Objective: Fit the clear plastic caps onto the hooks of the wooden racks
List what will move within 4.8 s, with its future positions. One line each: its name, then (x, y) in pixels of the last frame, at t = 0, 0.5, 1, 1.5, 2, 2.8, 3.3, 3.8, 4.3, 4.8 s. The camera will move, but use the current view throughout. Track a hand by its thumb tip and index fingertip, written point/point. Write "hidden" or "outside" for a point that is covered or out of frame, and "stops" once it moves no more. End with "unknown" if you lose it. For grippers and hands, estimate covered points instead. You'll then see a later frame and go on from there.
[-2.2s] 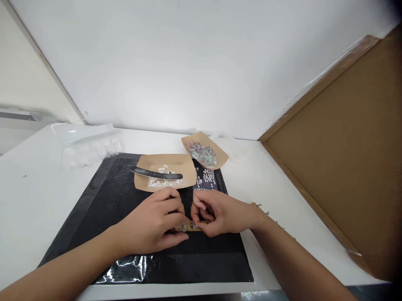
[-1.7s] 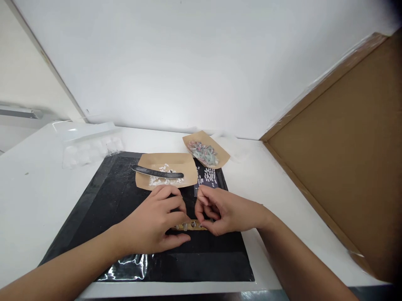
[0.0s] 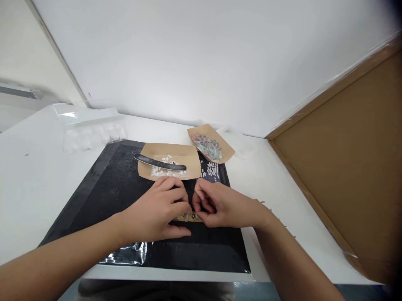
left hand: (190, 232)/(188, 214) (190, 231)/(188, 214) (190, 232)/(188, 213) (190, 232)/(187, 213) (190, 231)/(189, 213) (190, 234)/(194, 220) (189, 230)/(191, 219) (189, 230)/(190, 218) (189, 230)/(198, 218) (192, 230)/(201, 217)
right hand: (205, 217)/(204, 204) (205, 217)/(205, 202) (206, 218)/(207, 203) (205, 218)/(207, 203) (204, 217)/(206, 202) (203, 217)/(209, 203) (200, 218)/(208, 205) (199, 219)/(204, 204) (200, 200)/(202, 195) (211, 176)/(211, 173)

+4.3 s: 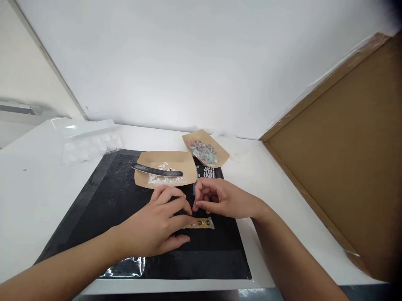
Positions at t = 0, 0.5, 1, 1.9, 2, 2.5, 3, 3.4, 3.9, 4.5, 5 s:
right hand: (197, 205)/(198, 200) (207, 181)/(207, 178) (217, 172)/(219, 181) (214, 187)/(214, 188) (214, 187)/(215, 188) (215, 188)/(216, 190) (215, 188)/(220, 187) (213, 188)/(216, 189) (212, 218)/(214, 221) (205, 223)/(208, 226) (205, 221)/(208, 223)

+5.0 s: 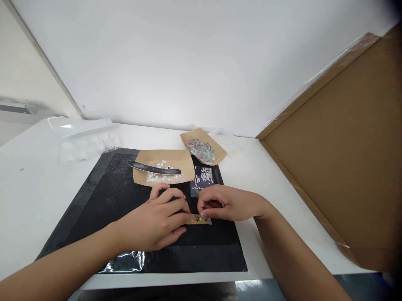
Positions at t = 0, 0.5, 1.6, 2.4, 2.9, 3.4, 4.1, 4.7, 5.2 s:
left hand: (186, 229)/(194, 221) (185, 229)/(194, 221) (185, 228)/(194, 222) (185, 228)/(195, 221) (185, 228)/(195, 220) (186, 228)/(195, 220) (192, 225)/(192, 217) (190, 219)/(197, 215) (191, 219)/(196, 218)
right hand: (202, 216)/(205, 219) (202, 215)/(205, 218) (200, 222)/(200, 219) (205, 221)/(200, 218) (203, 222)/(200, 221) (204, 220)/(199, 221) (207, 225)/(200, 212) (205, 228)/(195, 209) (205, 231)/(194, 208)

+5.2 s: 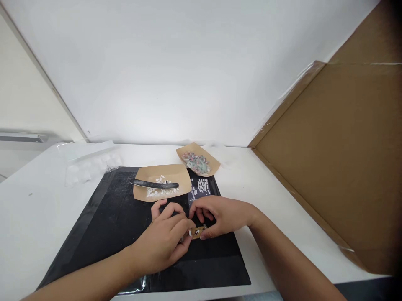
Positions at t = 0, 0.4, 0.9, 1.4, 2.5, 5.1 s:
small metal peg with clear cap: (190, 233) (190, 235) (192, 241) (184, 220) (179, 215) (182, 213)
left hand: (190, 232)/(194, 230) (191, 233)/(192, 235) (192, 237)/(196, 239) (181, 218)/(183, 219) (179, 214)/(174, 216) (175, 211)/(176, 213)
right hand: (204, 243)/(193, 220) (204, 244)/(192, 220) (205, 245)/(191, 219) (197, 234)/(190, 213) (178, 228)/(180, 220) (180, 219)/(184, 215)

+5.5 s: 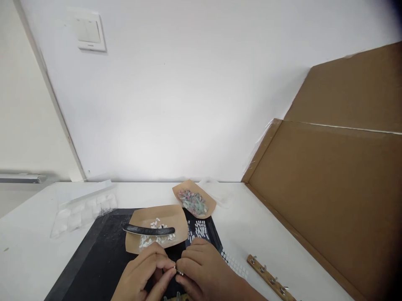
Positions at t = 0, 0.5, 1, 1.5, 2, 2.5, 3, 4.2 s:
small metal peg with clear cap: (179, 272) (179, 272) (179, 270) (178, 269) (178, 267) (177, 264) (179, 262) (181, 268)
left hand: (169, 270)/(174, 271) (170, 271)/(173, 275) (167, 271)/(174, 265) (168, 268)/(175, 265) (169, 265)/(175, 262) (170, 263)/(174, 264) (170, 261)/(175, 262) (174, 266)/(177, 268)
right hand: (176, 277)/(181, 278) (177, 275)/(182, 278) (176, 275)/(183, 278) (177, 277)/(182, 279) (178, 276)/(181, 275) (177, 274)/(180, 272) (179, 269)/(182, 272) (179, 273)/(184, 278)

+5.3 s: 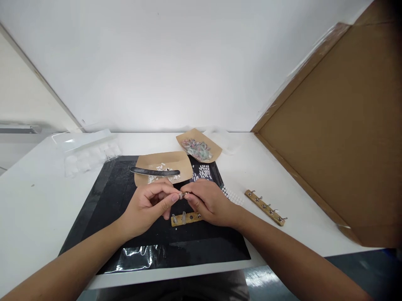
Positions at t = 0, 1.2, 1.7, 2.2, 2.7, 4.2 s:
small metal peg with clear cap: (183, 195) (182, 198) (182, 188) (184, 190) (186, 190) (190, 219)
left hand: (179, 196)/(183, 199) (173, 189)/(173, 195) (156, 171)/(157, 173) (157, 171)/(160, 168) (158, 171)/(159, 171) (183, 225)/(183, 212)
right hand: (186, 197)/(181, 198) (185, 198)/(179, 198) (188, 190)/(180, 189) (186, 191)/(184, 191) (187, 191)/(186, 191) (191, 225)/(191, 221)

